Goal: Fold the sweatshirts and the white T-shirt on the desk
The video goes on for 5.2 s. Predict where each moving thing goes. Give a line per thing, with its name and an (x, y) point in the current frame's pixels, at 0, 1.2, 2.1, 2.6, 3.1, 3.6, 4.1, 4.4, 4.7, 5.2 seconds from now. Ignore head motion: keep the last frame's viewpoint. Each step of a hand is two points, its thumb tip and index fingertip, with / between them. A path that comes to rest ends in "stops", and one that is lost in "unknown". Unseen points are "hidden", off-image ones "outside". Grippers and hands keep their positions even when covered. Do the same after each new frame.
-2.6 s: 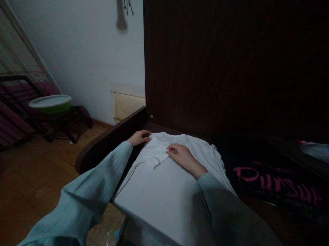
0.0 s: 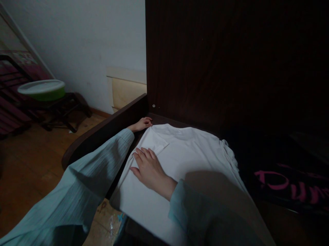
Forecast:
white T-shirt: (182, 178) (182, 192) (182, 192) (182, 192) (183, 195) (183, 192) (183, 205) stops
left hand: (154, 125)/(150, 127) (127, 156)/(122, 158) (124, 155)/(119, 158) (126, 156)/(120, 159) (125, 155)/(120, 159) (114, 160)/(112, 164) (105, 208)/(106, 205) (105, 208)/(107, 207) (104, 210)/(104, 205) (105, 207)/(108, 201)
right hand: (131, 168)/(133, 155) (247, 198)/(255, 204) (245, 196)/(247, 203) (249, 195)/(246, 203) (250, 197)/(250, 203) (254, 210)/(253, 219) outside outside outside outside

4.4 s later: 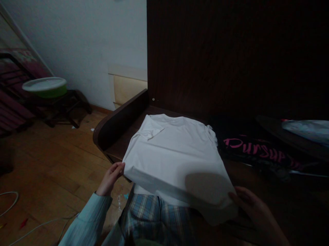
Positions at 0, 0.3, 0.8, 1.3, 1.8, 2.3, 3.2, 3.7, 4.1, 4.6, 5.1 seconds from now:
white T-shirt: (176, 161) (176, 162) (175, 162) (175, 163) (176, 162) (175, 163) (177, 162) (175, 162) (173, 160) (173, 159) (167, 157)
left hand: (125, 164)/(124, 168) (124, 165)/(122, 167) (125, 163)/(124, 164) (128, 159)/(123, 149) (133, 158)/(130, 147) (131, 158)/(128, 148) (133, 147)/(133, 141) (143, 148)/(142, 140) (148, 133)/(148, 128) (158, 130)/(149, 122) (158, 130)/(154, 123)
right hand: (230, 193)/(229, 190) (235, 196)/(234, 189) (233, 191)/(232, 185) (229, 181)/(226, 175) (226, 179)/(226, 177) (231, 180)/(229, 177) (229, 184)/(226, 175) (208, 188)/(206, 175) (206, 188)/(204, 174) (208, 191)/(205, 175) (204, 156)/(205, 146)

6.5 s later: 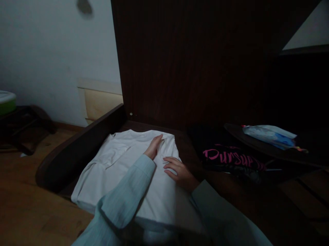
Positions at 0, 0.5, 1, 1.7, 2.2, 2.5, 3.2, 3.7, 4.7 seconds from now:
white T-shirt: (141, 177) (143, 180) (141, 180) (141, 180) (141, 180) (143, 181) (143, 182) stops
left hand: (162, 135)/(162, 136) (157, 140)/(159, 137) (157, 145)/(159, 141) (174, 138)/(171, 138) (169, 133)/(167, 135) (167, 137)/(164, 137) (162, 144)/(159, 145) (159, 144)/(161, 141) (155, 145)/(158, 141)
right hand: (166, 172)/(163, 170) (180, 164)/(179, 162) (181, 160)/(182, 158) (181, 160)/(180, 162) (182, 160)/(181, 162) (182, 160)/(181, 162) (175, 163)/(174, 162) (170, 169)/(166, 166) (174, 165)/(169, 160)

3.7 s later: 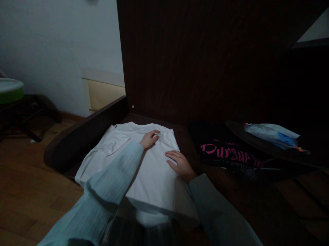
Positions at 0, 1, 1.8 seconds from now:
left hand: (159, 137)/(160, 134) (155, 137)/(158, 134) (155, 133)/(153, 139)
right hand: (168, 160)/(164, 157) (172, 156)/(167, 152) (180, 151)/(176, 148)

